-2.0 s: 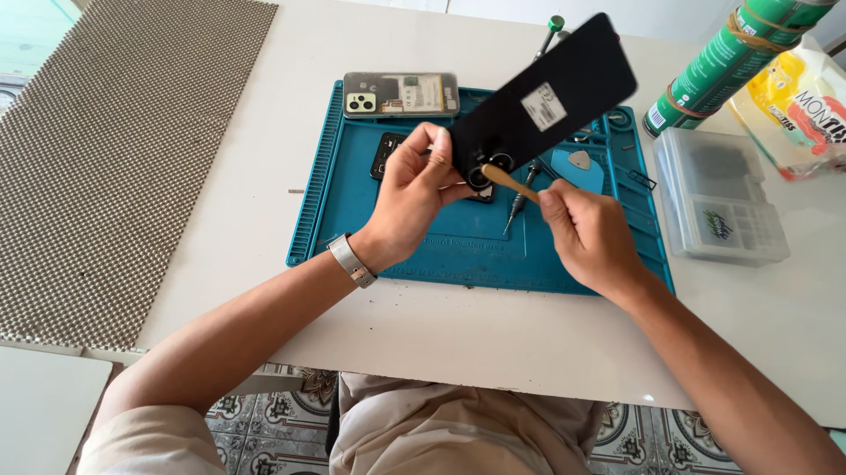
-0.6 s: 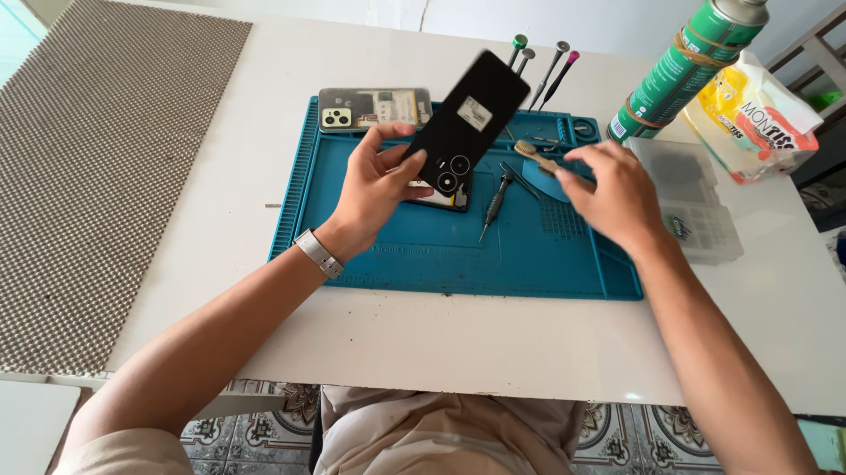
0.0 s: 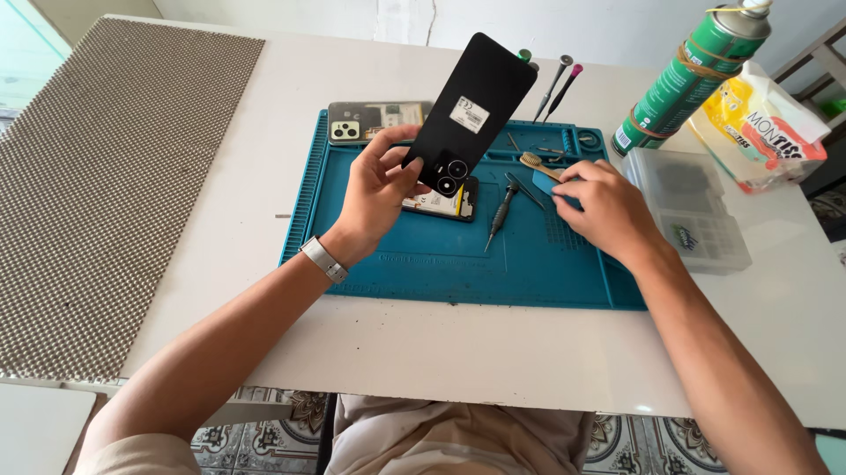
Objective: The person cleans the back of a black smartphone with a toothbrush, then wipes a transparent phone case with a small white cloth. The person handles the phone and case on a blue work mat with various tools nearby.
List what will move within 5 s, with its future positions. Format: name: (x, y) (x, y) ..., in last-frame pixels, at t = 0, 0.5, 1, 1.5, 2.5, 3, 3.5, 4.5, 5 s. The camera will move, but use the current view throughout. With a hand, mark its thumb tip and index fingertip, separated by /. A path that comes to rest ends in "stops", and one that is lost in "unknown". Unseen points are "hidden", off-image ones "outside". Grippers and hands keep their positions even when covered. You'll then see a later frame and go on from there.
black phone back cover: (469, 115) (444, 217) (427, 196) (424, 191) (425, 189) (413, 185) (415, 190) (424, 191) (423, 193)
opened black smartphone body: (428, 198) (428, 198) (428, 198) (428, 198) (428, 198) (428, 198) (394, 198) (424, 202) (420, 203)
blue plastic pry card: (547, 183) (547, 173) (537, 179) (531, 182) (525, 184) (523, 187) (549, 200) stops
left hand: (422, 163)/(425, 131) (404, 174)/(423, 175) (411, 201)/(401, 157) (424, 222)/(430, 178) (415, 207)/(432, 188) (390, 217)/(394, 147) (369, 220)/(382, 161) (388, 209)/(386, 178) (396, 225)/(409, 179)
right hand: (558, 202)/(556, 193) (560, 193)/(564, 193) (549, 187)/(554, 185) (543, 188)/(548, 185) (531, 195)/(536, 191) (515, 207)/(521, 194) (439, 222)/(432, 189) (442, 219)/(437, 197) (434, 226)/(422, 217)

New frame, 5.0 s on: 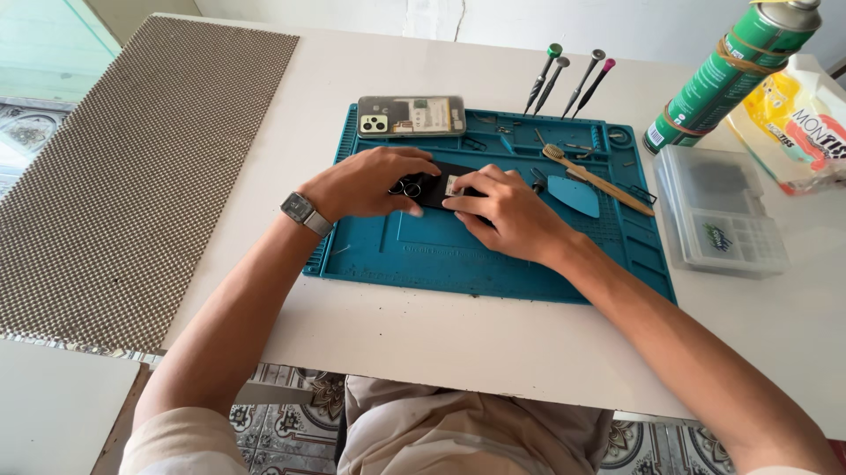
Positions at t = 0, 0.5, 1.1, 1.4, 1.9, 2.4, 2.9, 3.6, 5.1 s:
black phone back cover: (448, 186) (452, 188) (451, 188) (451, 189) (456, 206) (480, 177) (470, 198) (482, 214) (521, 227)
opened black smartphone body: (448, 190) (463, 191) (476, 186) (478, 187) (485, 194) (515, 169) (475, 188) (444, 213) (573, 231)
left hand: (420, 218)/(435, 172) (418, 214)/(437, 177) (409, 189)/(416, 155) (404, 173)/(405, 158) (442, 205)/(440, 184) (460, 164)/(458, 173) (462, 178)/(483, 178) (488, 251)/(486, 216) (485, 237)/(519, 226)
right hand: (458, 220)/(446, 211) (467, 218)/(461, 192) (467, 227)/(483, 172) (473, 203)/(480, 169) (475, 210)/(476, 205) (508, 174)/(514, 223) (509, 187)/(554, 188) (527, 234)/(527, 218) (536, 266)/(541, 233)

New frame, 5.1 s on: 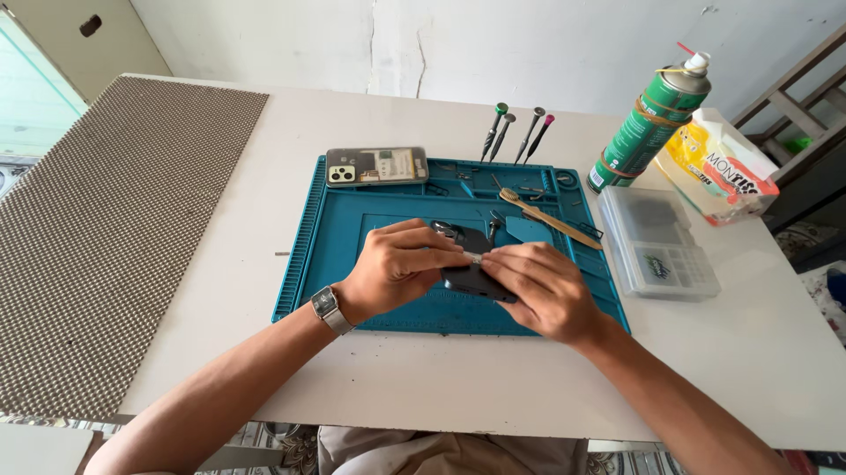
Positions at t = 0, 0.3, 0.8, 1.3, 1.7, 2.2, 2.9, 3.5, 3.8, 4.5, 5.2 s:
black phone back cover: (471, 259) (472, 265) (470, 255) (490, 239) (460, 224) (477, 241) (485, 249) (506, 235) (505, 234) (505, 243) (498, 247)
opened black smartphone body: (471, 263) (472, 269) (470, 258) (490, 240) (460, 224) (477, 241) (485, 249) (506, 235) (505, 234) (504, 243) (497, 247)
left hand: (440, 269)/(468, 258) (445, 280)/(465, 263) (450, 278)/(472, 268) (428, 204)/(396, 242) (438, 226)/(434, 260) (462, 264)/(452, 280) (473, 276)/(475, 274) (490, 311)/(478, 313) (489, 313)/(474, 311) (481, 316)/(448, 312) (482, 284)/(453, 306)
right hand: (487, 294)/(488, 263) (486, 293)/(486, 267) (488, 288)/(492, 286) (509, 275)/(517, 285) (484, 276)/(491, 282) (502, 252)/(489, 260) (501, 241)/(503, 255) (520, 227)/(509, 225) (517, 227)/(514, 238) (514, 247)/(519, 250) (529, 230)/(526, 261)

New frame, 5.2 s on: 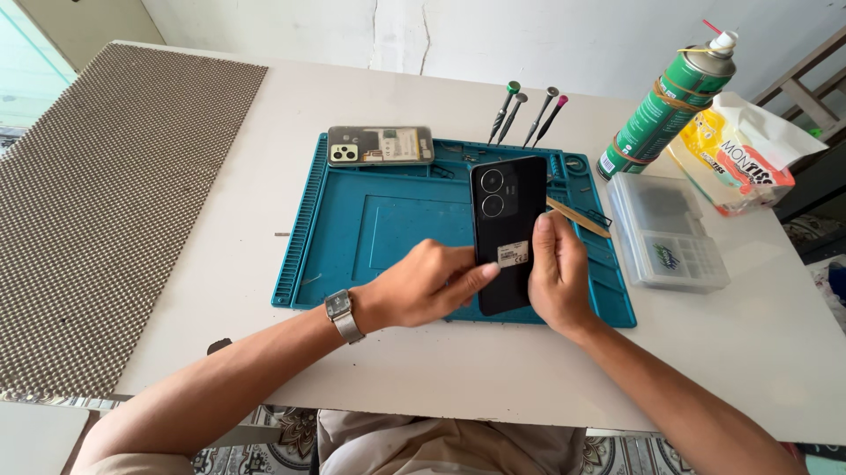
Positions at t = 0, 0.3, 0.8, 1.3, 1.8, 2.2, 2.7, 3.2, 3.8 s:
black phone back cover: (510, 236) (505, 241) (499, 240) (493, 242) (492, 243) (492, 244) (491, 243) (490, 244) (491, 261)
opened black smartphone body: (509, 236) (503, 241) (499, 240) (493, 242) (492, 243) (492, 244) (491, 243) (490, 244) (490, 251)
left hand: (493, 273)/(462, 295) (486, 271)/(455, 294) (479, 248)/(455, 267) (471, 239)/(461, 266) (475, 244)/(458, 259) (471, 235)/(458, 260) stops
right hand: (543, 220)/(537, 251) (534, 223)/(532, 256) (525, 227)/(526, 252) (522, 228)/(524, 252) (523, 228)/(522, 253) (523, 229)/(521, 253) (515, 229)/(519, 254) (516, 225)/(521, 254) (519, 219)/(509, 256)

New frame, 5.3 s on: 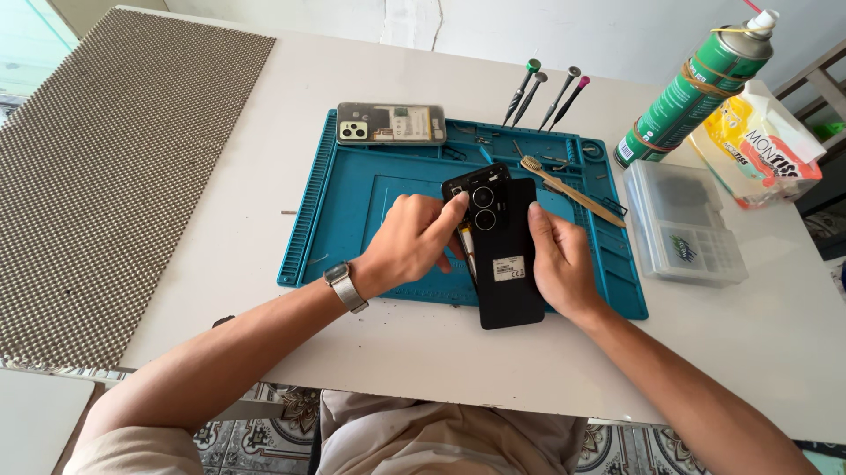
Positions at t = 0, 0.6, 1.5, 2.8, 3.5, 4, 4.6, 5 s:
black phone back cover: (506, 253) (509, 249) (521, 287) (524, 283) (557, 248) (519, 237) (505, 242) (500, 244)
opened black smartphone body: (486, 235) (490, 231) (503, 253) (499, 272) (493, 246) (492, 250) (502, 245) (500, 246)
left hand: (463, 195)/(440, 251) (475, 203)/(488, 204) (480, 218)/(500, 212) (485, 227)/(506, 224) (465, 203)/(485, 207) (465, 204)/(487, 207) (489, 230)/(494, 210) (486, 234)/(492, 208)
right hand: (533, 212)/(529, 254) (540, 209)/(528, 249) (515, 272)/(498, 213) (503, 278)/(503, 219) (565, 207)/(548, 237) (541, 206)/(549, 232) (524, 215)/(527, 229) (514, 222)/(530, 238)

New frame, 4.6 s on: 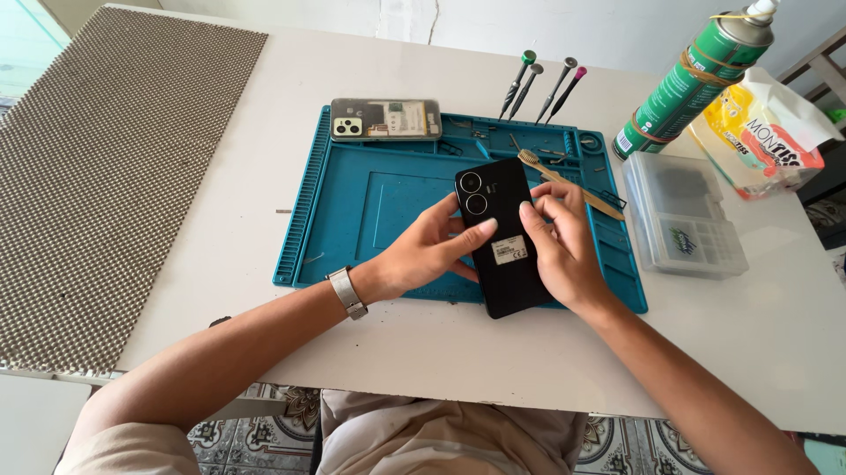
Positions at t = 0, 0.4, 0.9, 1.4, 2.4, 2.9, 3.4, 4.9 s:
black phone back cover: (505, 237) (500, 240) (500, 238) (497, 237) (505, 263) (507, 267) (501, 241) (516, 188)
opened black smartphone body: (502, 240) (500, 241) (500, 239) (497, 238) (505, 259) (507, 264) (501, 241) (483, 224)
left hand: (488, 225)/(493, 204) (485, 230)/(492, 202) (484, 227)/(491, 202) (481, 228)/(491, 199) (488, 250)/(502, 207) (494, 249)/(506, 214) (478, 227)/(491, 204) (441, 179)/(468, 188)
right hand: (524, 209)/(527, 224) (514, 216)/(531, 232) (519, 213)/(528, 203) (513, 216)/(519, 203) (529, 200)/(528, 212) (528, 200)/(525, 220) (520, 204)/(514, 204) (510, 236)/(523, 179)

